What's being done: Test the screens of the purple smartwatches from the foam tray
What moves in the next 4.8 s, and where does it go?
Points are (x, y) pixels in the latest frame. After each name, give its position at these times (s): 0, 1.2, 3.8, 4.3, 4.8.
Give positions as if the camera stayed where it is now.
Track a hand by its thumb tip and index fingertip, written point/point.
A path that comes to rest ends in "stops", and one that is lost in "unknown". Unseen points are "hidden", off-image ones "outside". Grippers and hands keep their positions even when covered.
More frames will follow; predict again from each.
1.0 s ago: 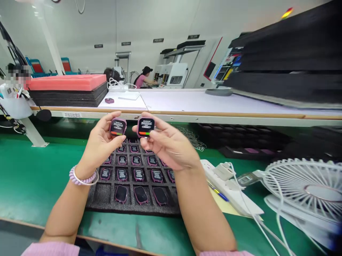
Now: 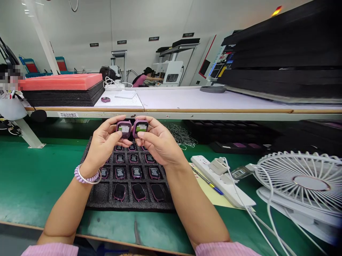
purple smartwatch: (124, 129) (108, 70) hidden (119, 123) (123, 126)
purple smartwatch: (141, 129) (138, 63) hidden (140, 121) (140, 125)
left hand: (126, 132)/(125, 117) (121, 87)/(106, 45) unknown
right hand: (135, 134)/(136, 120) (137, 76)/(130, 44) unknown

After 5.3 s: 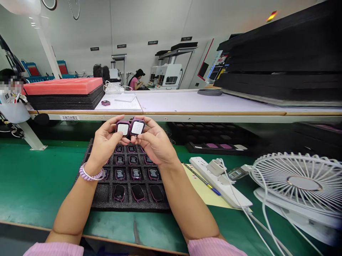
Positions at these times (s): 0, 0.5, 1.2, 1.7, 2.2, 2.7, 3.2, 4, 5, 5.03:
left hand: (125, 133)/(124, 116) (129, 130)/(124, 120) (128, 134)/(123, 117) (129, 129)/(121, 118) (129, 133)/(121, 116) (125, 128)/(122, 118) (124, 131)/(121, 117) (128, 126)/(122, 123) (128, 135)/(122, 118) (127, 135)/(122, 118)
right hand: (136, 137)/(136, 119) (134, 128)/(133, 121) (133, 134)/(134, 120) (134, 132)/(133, 119) (132, 136)/(132, 118) (134, 126)/(133, 124) (129, 135)/(134, 122) (135, 125)/(135, 125) (133, 133)/(132, 120) (133, 133)/(132, 120)

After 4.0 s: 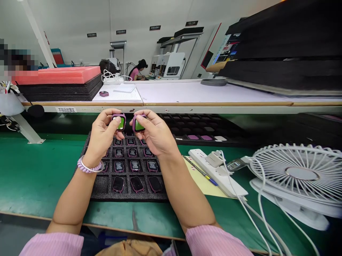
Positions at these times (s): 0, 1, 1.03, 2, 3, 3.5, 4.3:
left hand: (127, 117)/(120, 114) (126, 127)/(120, 109) (126, 127)/(120, 108) (130, 125)/(120, 108) (124, 124)/(117, 104) (119, 116)/(118, 105) (115, 121)/(116, 106)
right hand: (134, 115)/(135, 116) (132, 124)/(131, 111) (132, 125)/(131, 111) (134, 125)/(134, 110) (137, 129)/(135, 108) stops

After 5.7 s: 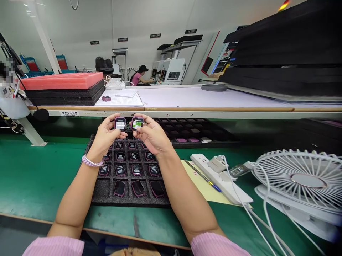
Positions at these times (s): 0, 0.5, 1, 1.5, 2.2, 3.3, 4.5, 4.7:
purple smartwatch: (120, 124) (121, 125) (121, 126) (119, 174) (114, 178) stops
purple smartwatch: (137, 124) (135, 125) (134, 126) (134, 170) (132, 178) stops
left hand: (122, 132)/(120, 115) (123, 133)/(121, 116) (123, 133)/(122, 117) (120, 181)/(119, 160) (116, 186)/(113, 168) (115, 185)/(112, 168) (113, 188)/(112, 169) (113, 188)/(112, 169)
right hand: (136, 130)/(135, 116) (134, 131)/(133, 117) (134, 132)/(132, 118) (137, 179)/(129, 161) (136, 189)/(127, 170) stops

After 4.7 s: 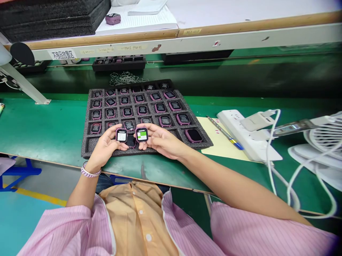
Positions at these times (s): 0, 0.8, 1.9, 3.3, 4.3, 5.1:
purple smartwatch: (122, 136) (121, 139) (94, 141) stops
purple smartwatch: (142, 134) (147, 137) (113, 143) (113, 143) hidden hidden
purple smartwatch: (130, 141) (130, 141) hidden (125, 104) (128, 113) (129, 114)
purple smartwatch: hidden hidden hidden (137, 111) (143, 111) (144, 111)
left hand: (123, 143)/(121, 126) (123, 134)/(121, 131) (95, 148)/(92, 130) (129, 109)/(128, 100) (134, 113)/(133, 104) (135, 115)/(133, 105)
right hand: (144, 143)/(137, 127) (143, 135)/(142, 131) (115, 148)/(111, 132) (141, 111)/(134, 102) (145, 113)/(139, 103) (147, 113)/(141, 104)

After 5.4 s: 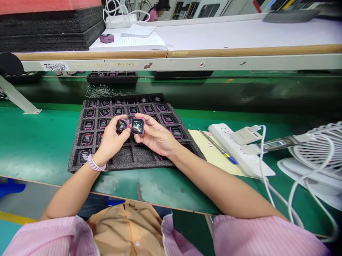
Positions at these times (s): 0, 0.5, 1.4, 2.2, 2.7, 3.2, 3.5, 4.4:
purple smartwatch: (122, 126) (122, 126) (122, 126) (126, 125) (127, 126) stops
left hand: (128, 129)/(127, 117) (129, 130)/(127, 117) (129, 129)/(127, 118) (127, 126)/(126, 116) (129, 128)/(127, 118) (132, 131)/(129, 118) (128, 122)/(130, 119) (131, 128)/(131, 117)
right hand: (141, 127)/(135, 117) (143, 127)/(136, 117) (142, 128)/(135, 118) (141, 128)/(138, 117) (140, 127)/(138, 117) (138, 130)/(138, 117) (143, 119)/(139, 119) (141, 127)/(139, 118)

